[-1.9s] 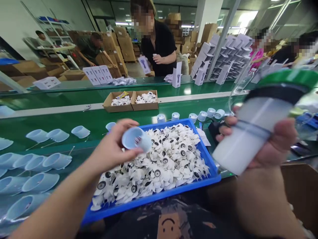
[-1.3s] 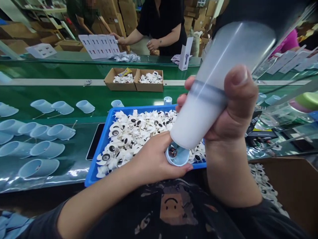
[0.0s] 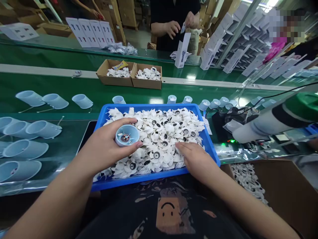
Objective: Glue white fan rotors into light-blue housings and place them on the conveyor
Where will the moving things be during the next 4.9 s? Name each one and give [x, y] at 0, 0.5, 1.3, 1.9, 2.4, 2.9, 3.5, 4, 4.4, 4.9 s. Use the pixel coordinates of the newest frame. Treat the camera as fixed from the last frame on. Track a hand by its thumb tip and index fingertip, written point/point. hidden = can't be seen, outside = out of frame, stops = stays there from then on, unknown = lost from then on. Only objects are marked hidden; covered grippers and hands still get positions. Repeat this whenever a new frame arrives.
white glue bottle with green cap: [276, 119] [276, 119] [276, 119] [276, 119] [276, 119] [276, 119] [276, 137] [285, 91] [249, 90] [254, 85]
light-blue fan housing: [127, 136] [131, 138] [161, 145] [165, 146] [164, 133] [159, 98] [170, 100] stops
light-blue fan housing: [119, 100] [119, 100] [119, 100] [119, 100] [119, 100] [103, 97] [79, 92] [158, 156] [173, 170] [167, 163]
white fan rotor: hidden [183, 148] [172, 142] [171, 135] [170, 131] hidden hidden hidden hidden hidden
left hand: [141, 141]/[135, 121] [144, 145]/[138, 126] [167, 155]/[170, 133] [175, 149]/[177, 131] [172, 144]/[173, 120] [160, 100]/[158, 95] [83, 98]/[74, 81] [164, 163]/[166, 139] [183, 181]/[181, 163] [176, 175]/[172, 152]
right hand: [185, 155]/[175, 146] [180, 150]/[177, 146] [173, 148]/[174, 138] [171, 144]/[170, 138] [183, 149]/[182, 142] [221, 163]/[227, 151] [287, 143]/[261, 129] unknown

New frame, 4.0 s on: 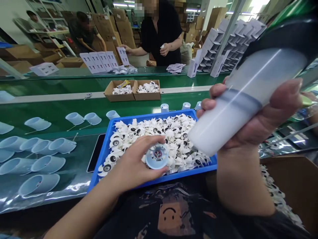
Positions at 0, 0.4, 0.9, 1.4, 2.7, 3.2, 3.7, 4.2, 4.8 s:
white glue bottle with green cap: [251, 90] [222, 93] [232, 87] [253, 118] [253, 118] [253, 118] [252, 138] [235, 84] [228, 78]
light-blue fan housing: [157, 156] [172, 169] [166, 163] [129, 149] [154, 149] [162, 95] [168, 104] stops
light-blue fan housing: [113, 115] [113, 115] [113, 115] [113, 115] [113, 115] [113, 115] [138, 127] [170, 142] [182, 150]
left hand: [164, 164]/[164, 142] [181, 178]/[178, 161] [175, 174]/[170, 154] [144, 154]/[137, 142] [161, 159]/[163, 142] [161, 107]/[161, 98] unknown
right hand: [291, 82]/[237, 81] [231, 87]/[180, 108] [234, 83]/[203, 86] [193, 142]/[188, 138] [161, 153]/[159, 147] [185, 146]/[183, 136] [245, 144]/[255, 132] [270, 54]/[215, 69] [238, 61]/[208, 74]

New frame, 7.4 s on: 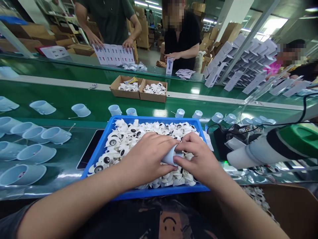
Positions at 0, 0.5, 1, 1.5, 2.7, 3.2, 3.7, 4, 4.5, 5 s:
white glue bottle with green cap: [273, 147] [273, 147] [287, 162] [267, 101] [244, 122] [261, 138] [255, 150] stops
light-blue fan housing: [171, 155] [180, 117] stops
light-blue fan housing: [132, 112] [124, 109] [115, 105] [176, 174] hidden hidden [135, 162] [134, 158] [148, 171] [160, 165]
white fan rotor: hidden hidden hidden hidden hidden hidden hidden hidden [170, 158] [166, 166]
left hand: [175, 165]/[179, 146] [160, 112]/[158, 108] [121, 106]/[117, 90] [190, 197]/[188, 157] unknown

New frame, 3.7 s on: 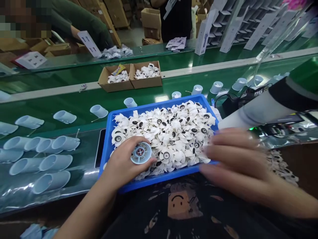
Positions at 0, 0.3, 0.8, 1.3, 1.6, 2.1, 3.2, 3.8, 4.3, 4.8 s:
white glue bottle with green cap: [271, 103] [271, 103] [271, 103] [271, 103] [271, 103] [271, 103] [305, 106] hidden hidden [303, 104]
light-blue fan housing: [141, 153] [138, 150] [154, 160] [167, 152] [175, 150] [193, 143] [169, 92] stops
light-blue fan housing: [130, 103] [130, 103] [130, 103] [130, 103] [130, 103] [130, 103] [101, 83] [178, 162] [182, 162] [140, 139]
white fan rotor: hidden hidden [176, 141] [174, 150] [176, 150] hidden hidden hidden hidden hidden
left hand: [154, 158]/[147, 143] [150, 154]/[144, 138] [164, 171]/[162, 144] [173, 160]/[172, 141] [172, 154]/[176, 137] [184, 151]/[191, 133] [115, 88]/[101, 74] [190, 174]/[184, 158] [193, 177]/[188, 156] [154, 141]/[146, 129]

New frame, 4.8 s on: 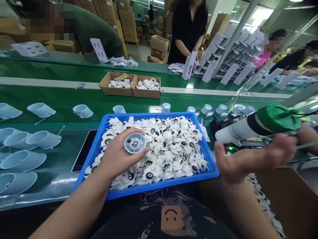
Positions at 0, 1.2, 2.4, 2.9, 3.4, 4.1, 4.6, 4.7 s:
white glue bottle with green cap: [256, 125] [256, 125] hidden hidden [280, 115] [232, 117] [249, 125] [259, 156]
light-blue fan housing: [135, 143] [134, 144] [162, 109] stops
light-blue fan housing: [44, 139] [44, 139] [44, 139] [44, 121] [164, 157] [179, 172] [130, 143] [133, 145]
left hand: [148, 147]/[142, 135] [142, 150]/[137, 134] [140, 104]/[137, 100] [55, 125]/[34, 117] [163, 173]/[170, 143] [191, 188]/[187, 164] [144, 148]/[136, 129] [145, 150]/[138, 132]

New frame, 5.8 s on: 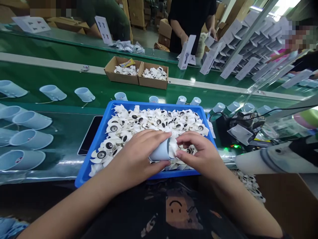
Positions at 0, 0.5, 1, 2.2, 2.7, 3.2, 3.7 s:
white glue bottle with green cap: [283, 158] [283, 158] [283, 158] [273, 79] [267, 83] [265, 119] [265, 119]
light-blue fan housing: [161, 150] [172, 106] [175, 98] stops
light-blue fan housing: [154, 100] [154, 99] [154, 99] [189, 158] [173, 146] [141, 130] [141, 132]
white fan rotor: [173, 147] [178, 105] hidden hidden hidden hidden hidden
left hand: [168, 161]/[173, 136] [176, 115]/[178, 96] [161, 99]/[158, 96] [192, 170]/[189, 154] [175, 157]/[176, 140] [151, 135]/[147, 123] [152, 137]/[148, 124]
right hand: [175, 153]/[175, 143] [193, 147]/[193, 135] [267, 151]/outside [278, 74]/[233, 87] [281, 82]/[246, 84] [179, 147]/[171, 138] [182, 144]/[172, 144]

